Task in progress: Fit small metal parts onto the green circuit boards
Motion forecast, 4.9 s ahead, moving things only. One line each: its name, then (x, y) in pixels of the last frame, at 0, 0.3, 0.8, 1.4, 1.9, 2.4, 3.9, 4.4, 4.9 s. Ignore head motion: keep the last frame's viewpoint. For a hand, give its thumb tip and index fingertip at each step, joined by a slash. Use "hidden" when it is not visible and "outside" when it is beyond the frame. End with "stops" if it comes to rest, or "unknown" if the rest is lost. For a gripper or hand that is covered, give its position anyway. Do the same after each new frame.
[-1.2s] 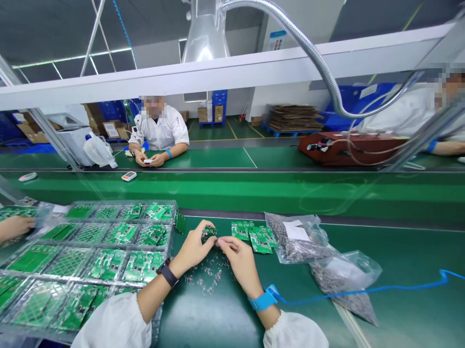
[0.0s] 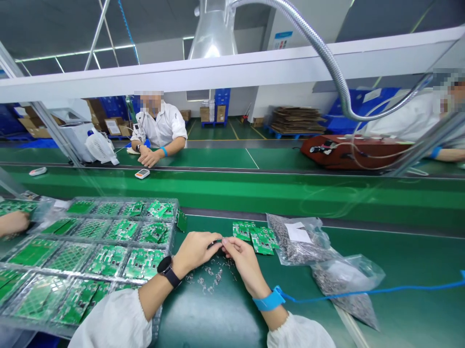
green circuit board: (215, 243) (215, 243) (215, 242) (214, 239) (215, 241) (216, 241) (216, 243) (206, 231) (208, 231)
left hand: (221, 243)/(224, 242) (220, 245)/(219, 246) (220, 244)/(224, 242) (222, 241)/(225, 240) (222, 244)/(224, 241) (222, 243)/(224, 240) (221, 244)/(222, 244) (214, 230)/(216, 229) (216, 231)/(216, 232)
right hand: (222, 238)/(219, 244) (222, 238)/(220, 244) (222, 239)/(220, 243) (225, 238)/(224, 240) (224, 239)/(223, 241) (225, 238)/(224, 241) (222, 239)/(222, 243) (215, 245)/(216, 251) (210, 259)/(208, 264)

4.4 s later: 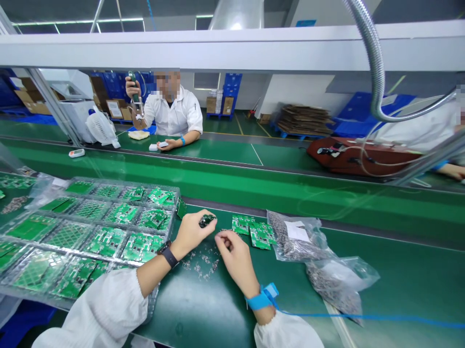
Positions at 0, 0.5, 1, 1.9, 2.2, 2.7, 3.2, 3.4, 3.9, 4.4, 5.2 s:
green circuit board: (206, 220) (208, 221) (210, 222) (213, 224) (215, 226) (218, 230) (218, 233) (219, 236) (218, 236) (217, 232) (257, 232)
left hand: (215, 220)/(217, 220) (216, 222)/(217, 223) (222, 229)/(214, 224) (222, 230)/(219, 223) (221, 230)/(225, 223) (222, 237)/(228, 225) (223, 239)/(229, 226) (222, 240)/(229, 227) (220, 242)/(231, 230) (224, 237)/(230, 225) (193, 221)/(196, 215)
right hand: (215, 235)/(215, 241) (208, 247)/(206, 252) (220, 234)/(219, 238) (224, 231)/(227, 231) (227, 230)/(232, 233) (227, 231)/(235, 239) (226, 230)/(234, 241) (224, 231)/(233, 242) (223, 233)/(233, 243) (222, 231)/(224, 228) (252, 227)/(248, 221)

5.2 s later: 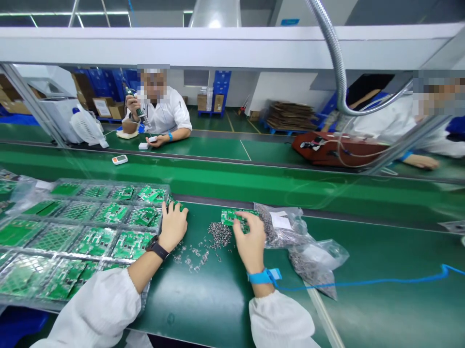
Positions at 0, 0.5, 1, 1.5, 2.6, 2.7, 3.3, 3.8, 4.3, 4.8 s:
green circuit board: hidden (175, 205) (183, 209) (192, 218) (196, 224) (196, 224) (199, 223) (202, 226) (200, 223) (198, 221)
green circuit board: (169, 202) (171, 203) (173, 205) (177, 208) stops
left hand: (183, 217)/(186, 212) (183, 220)/(192, 208) (188, 221)/(193, 210) (193, 222)/(198, 214) (197, 228)/(200, 219) (197, 227)/(201, 218) (206, 223)/(211, 221) (217, 230)/(217, 229) (215, 227)/(214, 229) (213, 222)/(211, 225)
right hand: (237, 219)/(234, 214) (207, 237)/(207, 238) (211, 238)/(210, 238) (219, 230)/(217, 232) (219, 225)/(217, 230) (221, 222)/(220, 226) (225, 221)/(225, 224) (216, 224)/(215, 228) (218, 223)/(217, 224) (222, 221)/(220, 220)

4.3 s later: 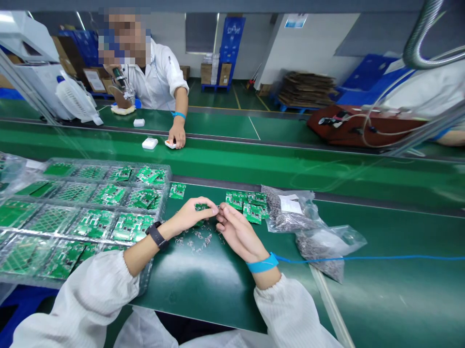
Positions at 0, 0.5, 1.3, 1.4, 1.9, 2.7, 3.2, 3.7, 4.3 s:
left hand: (219, 211)/(217, 212) (216, 206)/(214, 209) (214, 201)/(211, 204) (214, 200)/(211, 205) (215, 202)/(210, 207) (216, 203)/(216, 208) (219, 211)/(217, 214) stops
right hand: (223, 207)/(221, 208) (227, 205)/(225, 204) (219, 208)/(218, 210) (223, 206)/(222, 207) (227, 205)/(226, 206) (225, 206)/(225, 207) (219, 210)/(218, 214) (223, 208)/(223, 211) (231, 204)/(232, 206)

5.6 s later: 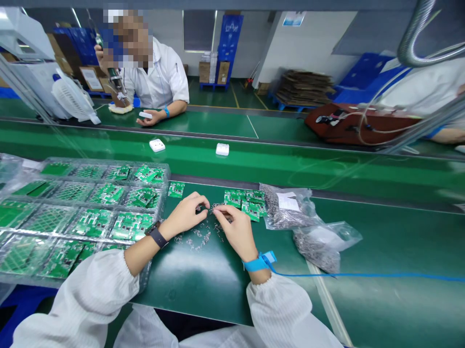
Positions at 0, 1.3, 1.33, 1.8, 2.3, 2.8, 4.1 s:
left hand: (206, 210)/(209, 210) (214, 205)/(214, 211) (214, 206)/(214, 211) (212, 205)/(211, 211) (213, 204)/(211, 211) (206, 209)/(211, 198) (209, 204)/(216, 199)

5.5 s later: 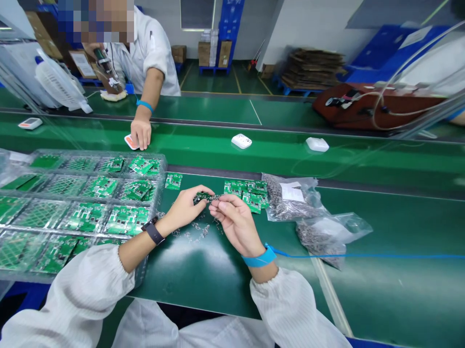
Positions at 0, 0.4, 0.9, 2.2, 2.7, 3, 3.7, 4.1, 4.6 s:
green circuit board: (203, 198) (203, 198) (199, 195) (202, 199) (201, 197) (203, 197) (200, 192) (192, 188) (191, 195)
left hand: (206, 199)/(216, 195) (205, 200)/(216, 196) (206, 196)/(213, 192) (207, 203)/(215, 200) (205, 202)/(213, 199) (206, 203)/(214, 199) (204, 195)/(208, 190) (204, 188)/(200, 185) (204, 187)/(199, 180)
right hand: (220, 202)/(220, 200) (221, 203)/(222, 201) (234, 198)/(221, 185) (230, 196)/(222, 205) (171, 300)/(156, 301) (180, 312)/(157, 295) (232, 195)/(228, 208) (261, 188)/(255, 203) (237, 218)/(234, 215)

